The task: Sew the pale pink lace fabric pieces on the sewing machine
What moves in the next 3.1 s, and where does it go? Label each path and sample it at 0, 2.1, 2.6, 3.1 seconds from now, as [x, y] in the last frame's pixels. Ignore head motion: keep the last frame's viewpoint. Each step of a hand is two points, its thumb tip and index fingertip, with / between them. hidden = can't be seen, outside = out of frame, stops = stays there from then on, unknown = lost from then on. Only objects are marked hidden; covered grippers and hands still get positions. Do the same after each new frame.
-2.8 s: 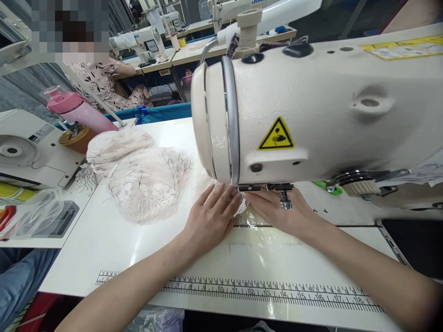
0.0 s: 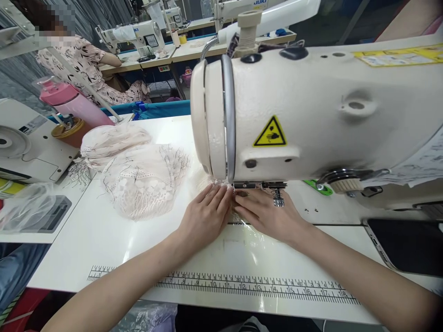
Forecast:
pale pink lace piece: [142, 186] [151, 205] [232, 243] [217, 236]
left hand: [231, 207]/[234, 191] [183, 227]/[189, 227] [217, 254]/[233, 250] [147, 187]/[153, 192]

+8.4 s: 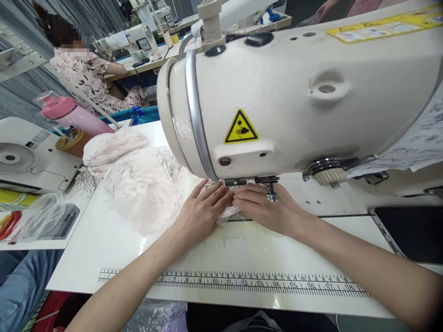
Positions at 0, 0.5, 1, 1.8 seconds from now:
pale pink lace piece: [226, 208] [230, 205] [224, 201] [219, 198]

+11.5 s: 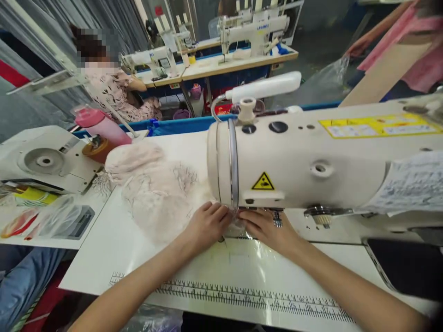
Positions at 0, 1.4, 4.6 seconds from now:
pale pink lace piece: [230, 219] [224, 218] [223, 211]
left hand: [226, 217]/[229, 217] [225, 216]/[231, 216] [227, 223]/[223, 229]

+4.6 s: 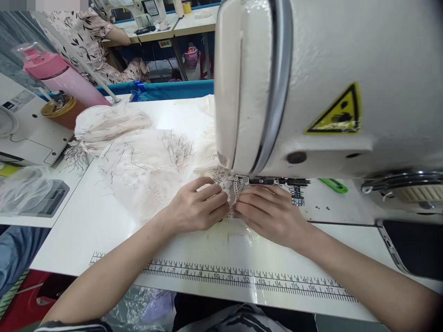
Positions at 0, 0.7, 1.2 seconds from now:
left hand: [227, 201]/[223, 207] [227, 213]/[238, 187] [219, 205]/[235, 187]

